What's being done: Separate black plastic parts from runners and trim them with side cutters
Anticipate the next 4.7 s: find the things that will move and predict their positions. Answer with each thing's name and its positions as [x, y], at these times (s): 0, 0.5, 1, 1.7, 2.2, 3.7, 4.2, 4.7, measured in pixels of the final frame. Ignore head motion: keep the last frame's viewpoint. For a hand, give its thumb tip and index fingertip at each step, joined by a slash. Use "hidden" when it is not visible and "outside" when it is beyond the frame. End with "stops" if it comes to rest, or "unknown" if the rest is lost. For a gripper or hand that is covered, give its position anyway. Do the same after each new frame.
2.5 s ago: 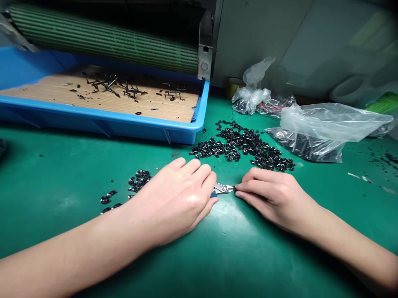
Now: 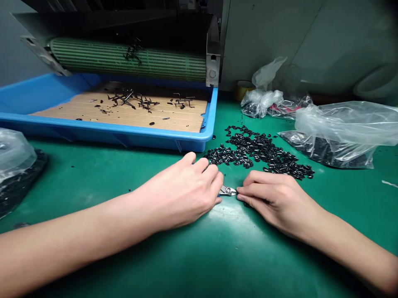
blue-handled side cutters: [224, 191] [218, 189] [216, 186] [210, 183] [219, 187] [224, 185] [227, 186] [219, 188]
left hand: [219, 197]/[211, 183] [215, 196]/[202, 187] [214, 195]/[204, 184] [210, 193]/[202, 177] [218, 196]/[211, 179] [224, 194]/[214, 182] [224, 194]/[217, 175] [219, 194]/[208, 182]
right hand: [243, 196]/[239, 203] [251, 167]/[245, 165] [245, 187]/[236, 189] [245, 187]/[237, 189] [244, 189]/[236, 191] [248, 190]/[244, 191] [248, 188]/[241, 192] [257, 169]/[252, 166]

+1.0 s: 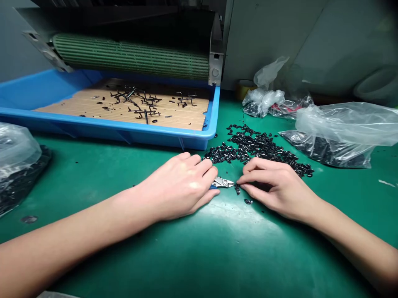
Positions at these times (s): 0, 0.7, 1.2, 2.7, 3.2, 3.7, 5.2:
blue-handled side cutters: [218, 183] [213, 179] [221, 183] [226, 182] [229, 183] [222, 184] [234, 176]
left hand: [217, 191]/[207, 181] [213, 189]/[205, 174] [221, 192]/[214, 176] [226, 190]/[216, 179] [226, 190]/[220, 172] [222, 190]/[211, 179] [236, 184]/[222, 172]
right hand: [247, 183]/[238, 186] [247, 184]/[239, 185] [246, 185]/[238, 187] [250, 187]/[245, 188] [250, 184]/[243, 188] [259, 167]/[254, 164] [251, 179]/[249, 183]

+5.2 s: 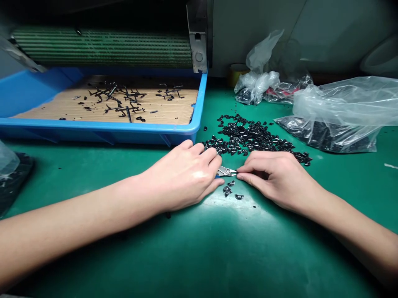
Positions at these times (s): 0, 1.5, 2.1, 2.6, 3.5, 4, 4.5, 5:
blue-handled side cutters: [223, 172] [220, 171] [222, 171] [227, 170] [227, 166] [230, 166] [214, 170] [223, 167]
left hand: [224, 182]/[211, 169] [221, 179]/[210, 168] [224, 180]/[212, 167] [221, 174]/[210, 168] [227, 174]/[215, 163] [230, 172]/[217, 162] [214, 180]/[200, 170] [222, 174]/[211, 166]
right hand: [241, 174]/[239, 179] [241, 173]/[240, 174] [245, 173]/[241, 179] [249, 169]/[240, 172] [249, 168]/[243, 170] [249, 168]/[245, 174] [245, 157]/[237, 157] [247, 165]/[241, 168]

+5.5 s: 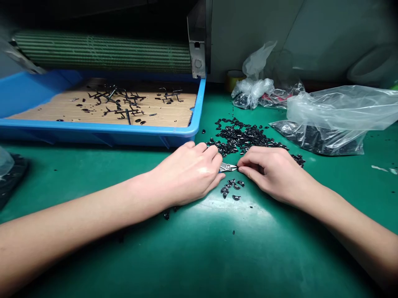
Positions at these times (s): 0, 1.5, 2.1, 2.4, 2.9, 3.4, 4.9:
blue-handled side cutters: [224, 168] [211, 165] [218, 167] [220, 169] [225, 172] [211, 170] [215, 176]
left hand: [224, 176]/[213, 167] [209, 173]/[202, 164] [215, 175]/[209, 162] [216, 178]/[209, 166] [219, 180]/[208, 170] [208, 177]/[199, 170] [211, 182]/[199, 175]
right hand: [243, 168]/[240, 171] [238, 169]/[231, 173] [237, 169]/[238, 169] [239, 169]/[235, 174] [240, 173]/[236, 178] [239, 160]/[233, 162] [237, 157]/[231, 155]

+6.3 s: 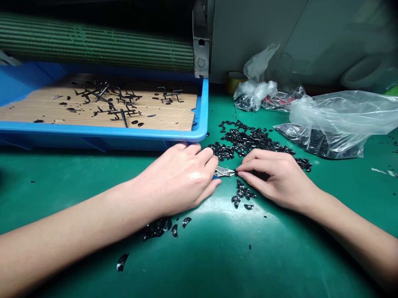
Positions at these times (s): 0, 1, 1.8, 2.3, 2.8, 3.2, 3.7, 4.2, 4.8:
blue-handled side cutters: [220, 172] [228, 187] [221, 175] [221, 174] [224, 174] [225, 174] [228, 174] [190, 177] hidden
left hand: [219, 181]/[207, 172] [223, 196]/[209, 188] [220, 183]/[204, 176] [221, 182]/[208, 174] [223, 183]/[209, 173] [224, 184]/[212, 171] [226, 185]/[211, 176] [189, 196]/[184, 169] unknown
right hand: [244, 174]/[238, 178] [243, 168]/[234, 163] [248, 174]/[248, 179] [250, 176]/[242, 182] [247, 173]/[238, 173] [247, 174]/[236, 174] [249, 174]/[241, 175] [257, 188]/[244, 180] [64, 262]/[121, 178]

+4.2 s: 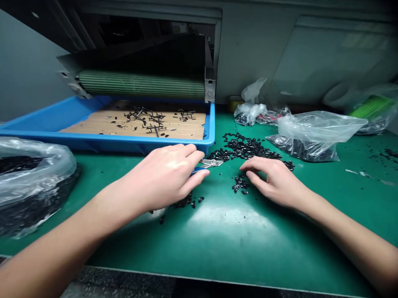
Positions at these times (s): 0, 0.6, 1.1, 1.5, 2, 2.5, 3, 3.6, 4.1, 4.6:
blue-handled side cutters: [206, 164] [40, 276] [143, 246] [190, 232] [228, 221] [233, 226] [229, 220] [239, 209] [245, 203] [238, 213]
small black plastic part: hidden hidden hidden hidden hidden hidden hidden [254, 200] [255, 201] [251, 211]
left hand: [206, 172]/[201, 161] outside/[69, 255] unknown
right hand: [249, 176]/[241, 172] [143, 203]/[162, 167] [208, 172]/[211, 149] [213, 187]/[202, 162] [255, 195]/[243, 175] [257, 199]/[244, 197] [252, 204]/[246, 205] [265, 203]/[255, 203] [264, 203]/[257, 208] [266, 208]/[258, 211]

